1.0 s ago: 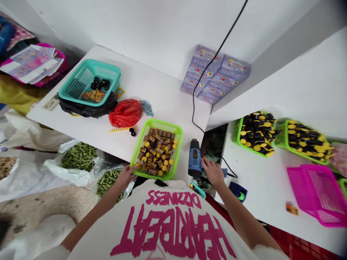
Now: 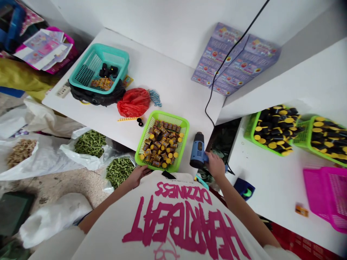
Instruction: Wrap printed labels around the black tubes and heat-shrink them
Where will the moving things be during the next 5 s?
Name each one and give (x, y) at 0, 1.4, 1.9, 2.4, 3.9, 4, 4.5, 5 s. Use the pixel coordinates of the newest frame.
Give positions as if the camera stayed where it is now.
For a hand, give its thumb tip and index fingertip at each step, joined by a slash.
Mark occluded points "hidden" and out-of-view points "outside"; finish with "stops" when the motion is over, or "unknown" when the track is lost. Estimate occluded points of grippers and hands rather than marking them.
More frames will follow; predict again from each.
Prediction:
blue heat gun: (198, 151) (211, 151) (210, 151) (209, 152) hidden hidden hidden hidden
green basket of labeled tubes: (162, 142) (164, 140) (164, 135) stops
left hand: (149, 165)/(149, 163) (152, 162)/(153, 162) (150, 158)/(151, 157) (152, 161)/(153, 162) (132, 165)/(133, 164) (132, 166)/(133, 166) (131, 177)/(134, 175) (134, 185)/(134, 184)
right hand: (207, 161)/(206, 153) (216, 163)/(217, 157) (215, 162)/(216, 157) (214, 163)/(214, 157) unknown

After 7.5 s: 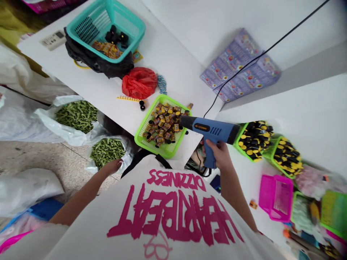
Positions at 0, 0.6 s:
blue heat gun: (210, 130) (198, 113)
right hand: (206, 140)/(205, 143) (194, 125)/(194, 130)

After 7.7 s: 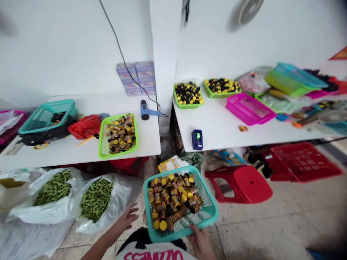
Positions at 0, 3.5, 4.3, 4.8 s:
teal plastic basket: (179, 202) hidden (67, 117) (63, 115)
right hand: (190, 223)/(196, 220) (120, 151)/(116, 144) (116, 159)/(109, 162) (119, 156)/(111, 155)

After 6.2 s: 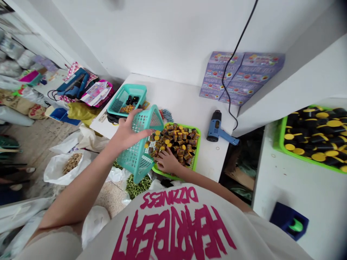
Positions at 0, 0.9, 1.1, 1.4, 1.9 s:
right hand: (158, 164)/(154, 160) (167, 168)/(162, 159) (150, 157)/(147, 149) (151, 155)/(148, 151) (149, 154)/(146, 151)

